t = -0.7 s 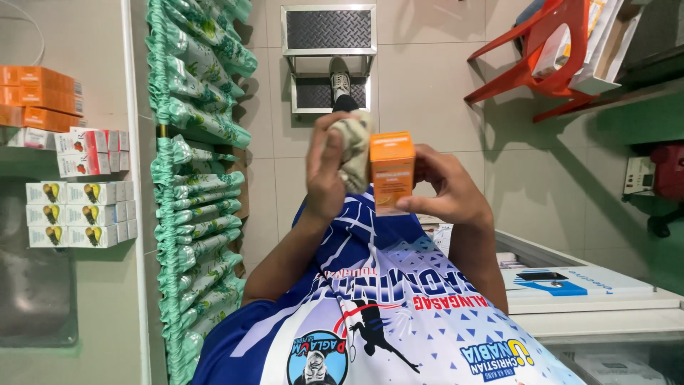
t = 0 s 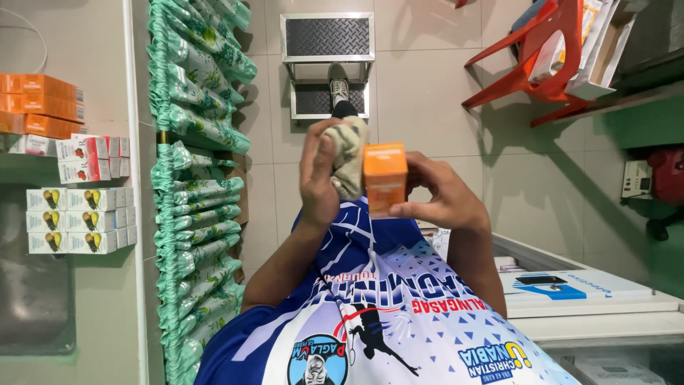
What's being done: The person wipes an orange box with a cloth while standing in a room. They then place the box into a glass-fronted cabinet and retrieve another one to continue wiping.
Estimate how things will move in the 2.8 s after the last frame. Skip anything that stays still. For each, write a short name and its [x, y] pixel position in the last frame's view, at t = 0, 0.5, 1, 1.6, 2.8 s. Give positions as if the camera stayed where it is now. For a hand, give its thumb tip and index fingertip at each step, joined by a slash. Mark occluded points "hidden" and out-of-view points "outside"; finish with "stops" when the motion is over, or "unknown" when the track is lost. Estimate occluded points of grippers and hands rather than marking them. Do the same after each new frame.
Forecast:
orange box: [385, 179] [389, 167] [406, 147] [405, 171] [398, 163]
beige cloth: [347, 156] [351, 168] [363, 170] [367, 164] [360, 162]
left hand: [326, 141]/[347, 122] [325, 150]/[349, 131] [345, 151]/[368, 137] [363, 144]/[377, 131] [344, 144]/[364, 131]
right hand: [389, 212]/[383, 162] [389, 200]/[388, 153] [401, 181]/[406, 138] [405, 204]/[403, 157] [401, 197]/[402, 153]

